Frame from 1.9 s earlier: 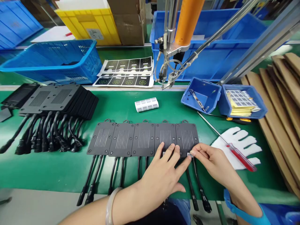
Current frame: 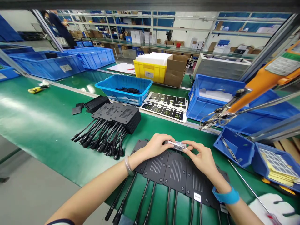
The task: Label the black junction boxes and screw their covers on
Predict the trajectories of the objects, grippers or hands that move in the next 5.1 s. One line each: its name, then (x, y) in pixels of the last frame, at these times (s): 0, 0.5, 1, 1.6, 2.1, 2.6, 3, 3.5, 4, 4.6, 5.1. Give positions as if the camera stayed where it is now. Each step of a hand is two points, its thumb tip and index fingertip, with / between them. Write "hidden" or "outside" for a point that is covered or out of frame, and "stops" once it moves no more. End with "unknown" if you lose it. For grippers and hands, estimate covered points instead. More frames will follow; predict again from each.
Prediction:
white label roll: (177, 145) (176, 146) (177, 145) (176, 145) (173, 132) stops
small white label: hidden hidden hidden hidden (179, 179) (174, 186) (174, 186) (175, 186) hidden hidden hidden
small white label: hidden hidden hidden hidden (178, 166) (177, 174) (177, 175) (180, 164) (159, 176) (153, 178) (153, 178)
left hand: (174, 145)/(176, 144) (172, 142)/(173, 143) (173, 145)/(175, 144) (173, 144)/(174, 144) (167, 166)/(169, 154) (174, 215)/(172, 189) outside/(174, 190) outside/(176, 188) (151, 192)/(150, 176) (150, 204)/(149, 179) (152, 211)/(152, 181)
right hand: (184, 148)/(182, 143) (186, 150)/(185, 153) (184, 145)/(182, 142) (182, 145)/(179, 141) (181, 172)/(180, 168) (177, 180)/(180, 176) (177, 180)/(180, 177) (181, 173)/(183, 167) (162, 172)/(162, 178) (156, 174)/(156, 178) (156, 174)/(156, 179)

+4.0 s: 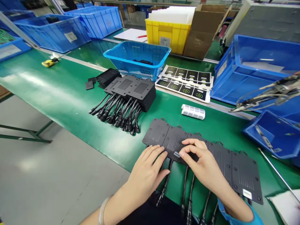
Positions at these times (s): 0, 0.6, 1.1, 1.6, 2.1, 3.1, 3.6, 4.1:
white label roll: (193, 112) (193, 112) (193, 112) (193, 112) (193, 112) (183, 122) (180, 123) (182, 116)
small white label: (177, 154) (170, 155) stops
small white label: hidden hidden hidden hidden hidden hidden (184, 119) (161, 136)
left hand: (169, 168)/(168, 154) (168, 177)/(166, 156) (169, 183)/(169, 158) (170, 182)/(170, 158) (164, 150)/(165, 151) (182, 118)/(182, 116) (179, 117)/(180, 117) (155, 111)/(163, 106)
right hand: (181, 151)/(181, 157) (174, 152)/(173, 156) (173, 152)/(173, 156) (174, 151)/(174, 153) (197, 125)/(189, 120) (188, 117)/(187, 116) (187, 121)/(185, 122) (163, 131)/(165, 137)

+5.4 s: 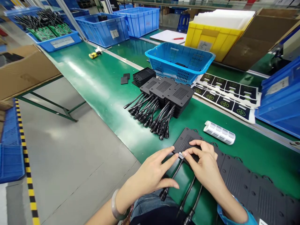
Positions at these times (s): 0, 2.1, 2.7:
black junction box with cables: (292, 212) outside outside
black junction box with cables: (266, 199) outside outside
black junction box with cables: (234, 177) (234, 177) (253, 191)
left hand: (181, 193)/(179, 154) outside (251, 222)/outside
right hand: (185, 151)/(183, 156) outside outside

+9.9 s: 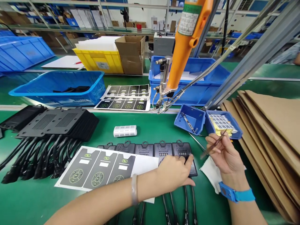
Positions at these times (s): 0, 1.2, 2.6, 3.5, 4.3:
black and green faceplate sticker: (213, 145) (185, 159) stops
left hand: (194, 186)/(190, 155) (175, 205)/(176, 175) (178, 206)/(179, 174) (178, 206)/(179, 174) (178, 209)/(180, 174)
right hand: (222, 135)/(222, 135) (187, 141)/(187, 143) (185, 142)/(185, 144) stops

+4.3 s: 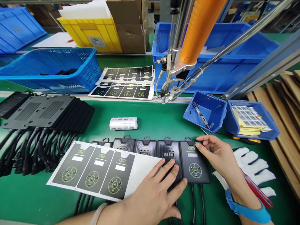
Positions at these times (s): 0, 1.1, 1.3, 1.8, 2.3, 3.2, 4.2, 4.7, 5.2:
white sheet of faceplate stickers: (105, 172) (101, 190) (107, 180) (101, 167) (101, 167) (101, 167) (101, 167) (107, 161) outside
black and green faceplate sticker: (194, 162) (190, 174) stops
black and green faceplate sticker: (118, 174) (107, 198) (101, 193) (176, 169) (171, 163) (170, 162) (170, 162) (166, 168) hidden
left hand: (184, 221)/(188, 180) (90, 182)/(97, 190) (90, 174)/(92, 185) (143, 184)/(147, 172) (151, 196)/(155, 180) (156, 201)/(159, 180) (156, 200)/(160, 181) (100, 167)/(95, 140) (39, 198)/(59, 198)
right hand: (196, 143)/(196, 140) (113, 185)/(88, 191) (93, 220)/(77, 212) (183, 146)/(185, 145) (174, 144)/(176, 144) stops

